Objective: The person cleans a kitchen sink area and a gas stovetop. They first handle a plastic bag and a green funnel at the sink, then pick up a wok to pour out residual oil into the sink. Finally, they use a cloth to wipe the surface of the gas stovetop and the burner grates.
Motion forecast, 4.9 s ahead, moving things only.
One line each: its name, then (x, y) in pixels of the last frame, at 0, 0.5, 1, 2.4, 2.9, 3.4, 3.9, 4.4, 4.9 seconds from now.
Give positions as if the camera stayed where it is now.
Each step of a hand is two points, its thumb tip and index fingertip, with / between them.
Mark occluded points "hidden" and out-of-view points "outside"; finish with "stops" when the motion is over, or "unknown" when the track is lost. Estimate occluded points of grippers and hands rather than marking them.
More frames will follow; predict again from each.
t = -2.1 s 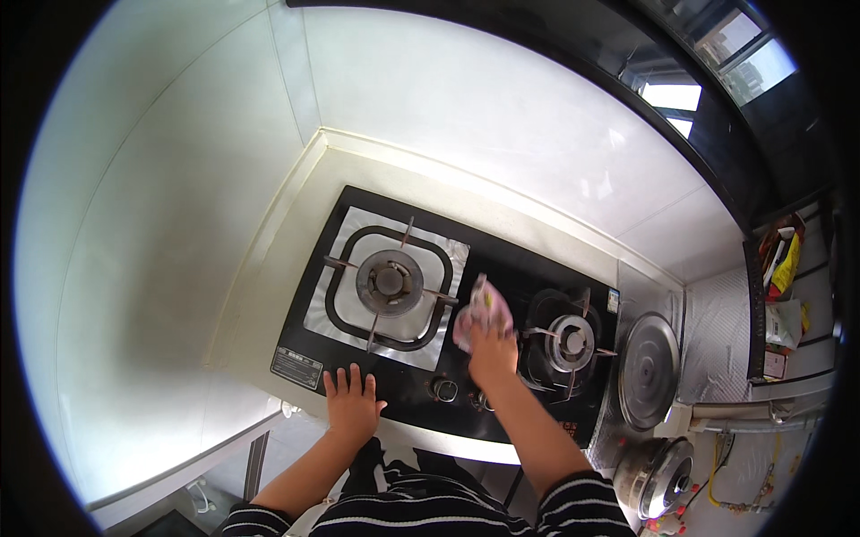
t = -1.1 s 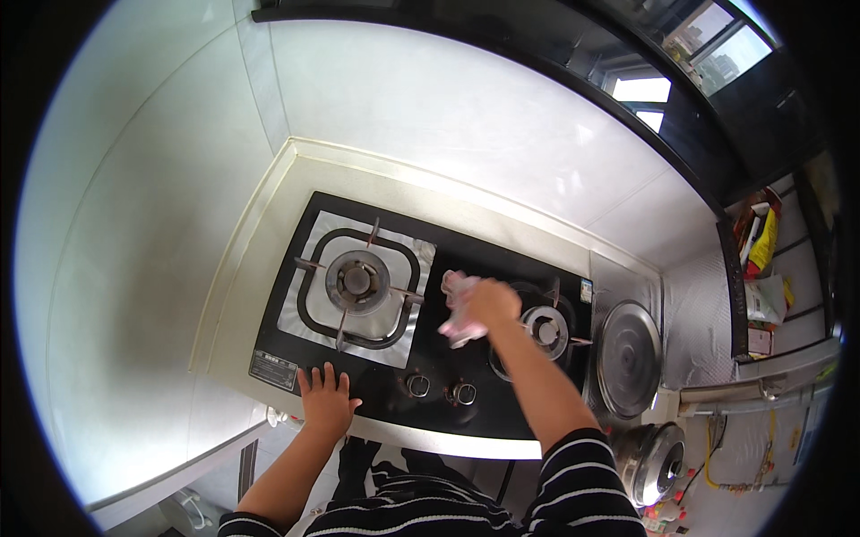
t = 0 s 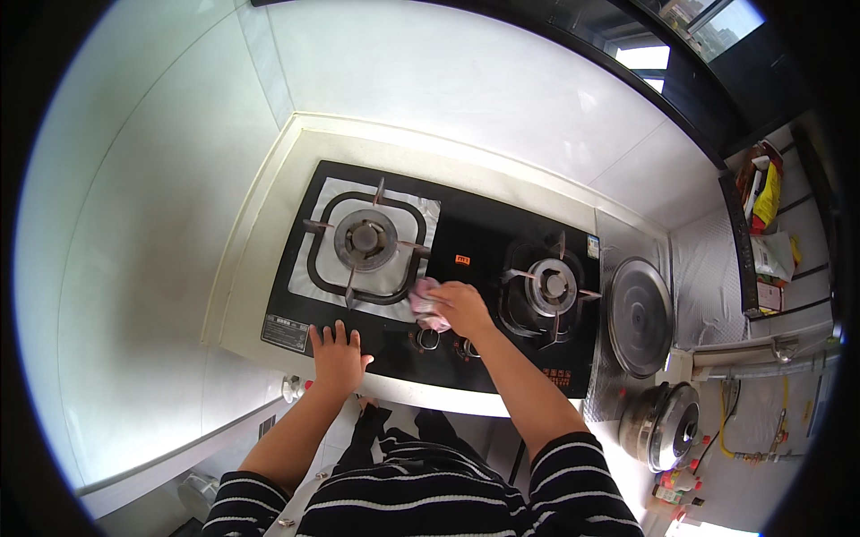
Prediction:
pink cleaning cloth: (427, 303) (470, 301) (459, 362) (434, 376) (432, 354) (432, 355) (471, 342) (478, 338) (490, 363)
left hand: (367, 357)/(353, 332) (367, 355)/(352, 330) (366, 353)/(351, 328) (315, 363)/(318, 352) (404, 359)/(400, 328) (417, 361)/(426, 324) (437, 358)/(446, 320) (451, 351)/(453, 336) (505, 281)/(506, 258)
right hand: (433, 310)/(424, 299) (478, 312)/(471, 299) (465, 375)/(465, 363) (428, 393)/(416, 379) (431, 372)/(432, 347) (432, 371)/(435, 343) (467, 365)/(475, 342) (474, 361)/(483, 335) (498, 377)/(504, 355)

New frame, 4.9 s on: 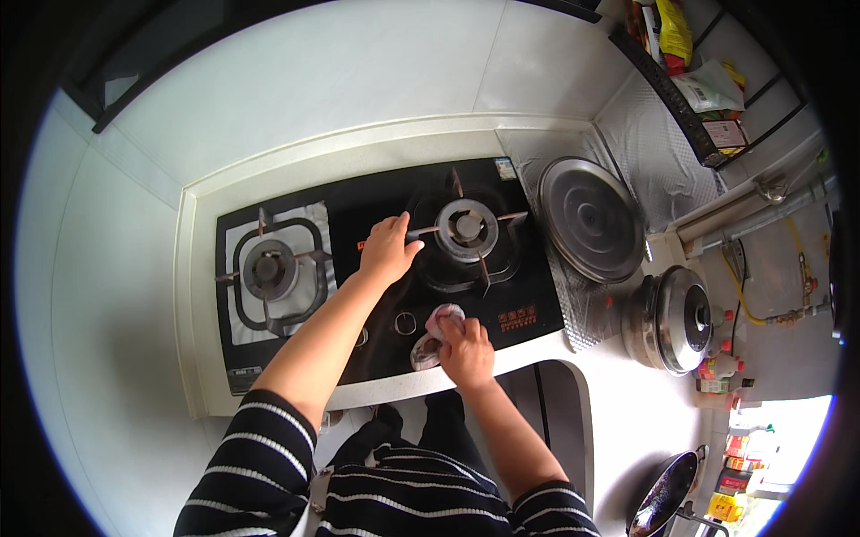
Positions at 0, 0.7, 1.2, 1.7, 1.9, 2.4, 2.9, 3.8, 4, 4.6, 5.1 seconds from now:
pink cleaning cloth: (437, 333) (440, 332) (434, 301) (500, 213) (475, 181) (365, 275) (452, 298) (495, 178) (495, 192) (462, 335) (538, 315)
black burner grate: (465, 234) (476, 227) (411, 153) (383, 205) (382, 195) (396, 161) (416, 183) (416, 185) (418, 193) (443, 207) (476, 224)
left hand: (417, 245)/(409, 222) (451, 223)/(441, 223) (322, 129)/(330, 152) (268, 200)/(289, 233) (275, 200)/(299, 227) (316, 170)/(334, 191) (344, 181)/(360, 207) (337, 184)/(353, 212) (345, 188)/(357, 215) (401, 195)/(396, 219) (446, 224)/(425, 235)
right hand: (453, 343)/(447, 319) (454, 345)/(451, 320) (447, 309)/(436, 291) (503, 215)/(502, 205) (473, 179)/(470, 173) (372, 264)/(364, 253) (471, 309)/(453, 287) (504, 201)/(496, 182) (504, 218)/(498, 191) (477, 345)/(466, 343) (524, 286)/(521, 258)

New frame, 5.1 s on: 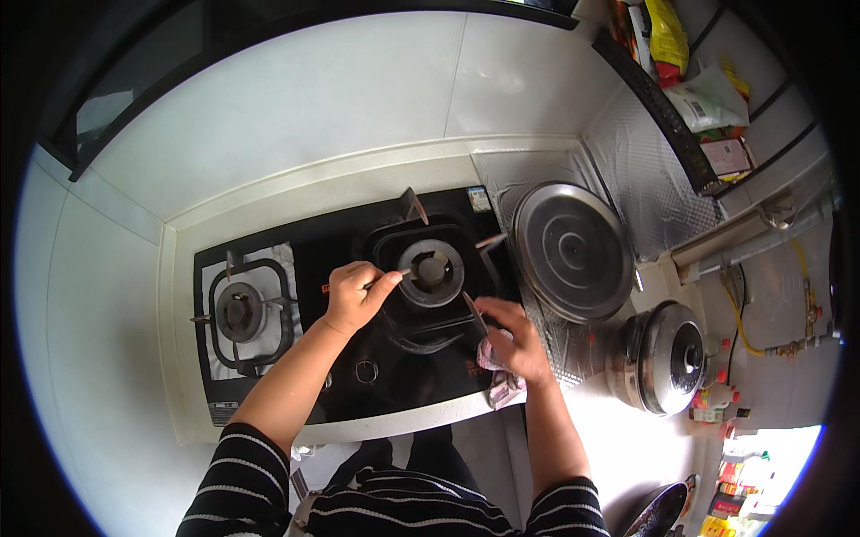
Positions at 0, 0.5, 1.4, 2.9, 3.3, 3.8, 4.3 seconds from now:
pink cleaning cloth: (500, 368) (513, 359) (509, 363) (494, 386) (275, 400) (231, 384) (226, 429)
left hand: (398, 275)/(378, 286) (399, 269)/(385, 272) (385, 280)/(378, 266) (281, 441)/(279, 435) (253, 462)/(252, 456) (233, 449)/(231, 441) (229, 444)/(215, 435)
right hand: (486, 337)/(484, 307) (461, 328)/(463, 310) (452, 339)/(463, 318) (478, 400)/(485, 378) (292, 420)/(272, 403) (242, 405)/(222, 398) (239, 429)/(221, 426)

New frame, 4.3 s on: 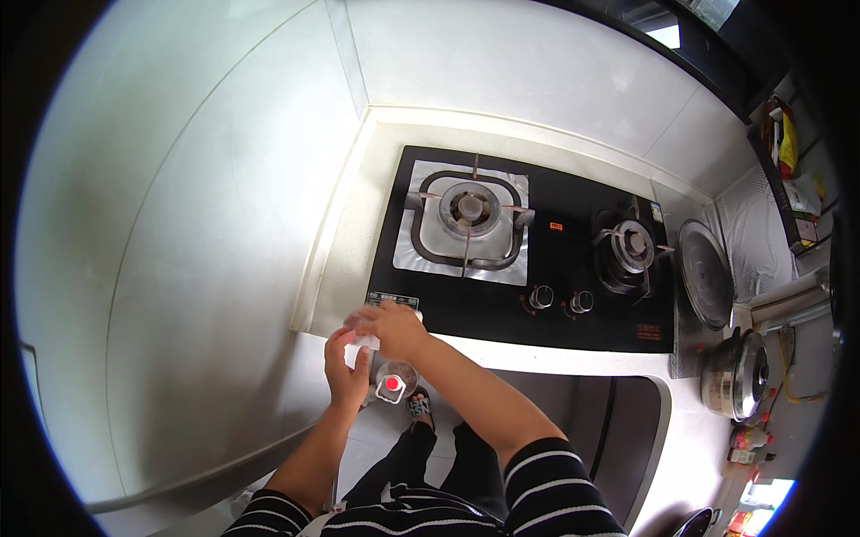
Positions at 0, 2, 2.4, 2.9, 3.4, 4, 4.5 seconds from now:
pink cleaning cloth: (365, 332) (407, 298) (486, 325) (542, 210) (547, 197) (409, 165) (439, 163)
left hand: (363, 350)/(352, 333) (362, 330)/(354, 315) (391, 316)/(385, 300) (423, 288)/(403, 261) (460, 288)/(427, 261) (464, 290)/(429, 268) (467, 286)/(433, 265)
right hand: (385, 336)/(361, 326) (367, 327)/(368, 295) (468, 342)/(471, 322) (543, 221)/(540, 197) (554, 199)/(537, 189) (424, 165)/(403, 164) (446, 164)/(432, 161)

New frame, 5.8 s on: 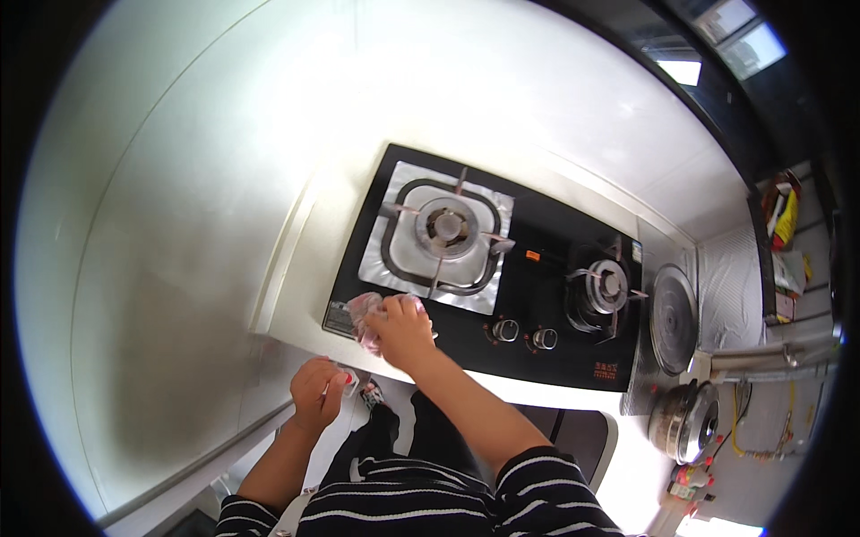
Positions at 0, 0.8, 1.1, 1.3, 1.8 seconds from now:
pink cleaning cloth: (375, 318) (643, 154) (561, 72) (440, 68) (534, 167)
left hand: (341, 377)/(340, 381) (371, 280)/(357, 268) (370, 291)/(359, 280) (373, 287)/(366, 279) (386, 291)/(374, 281)
right hand: (380, 341)/(369, 324) (652, 167)/(662, 159) (552, 70)/(565, 65) (421, 81)/(423, 73) (545, 179)/(539, 164)

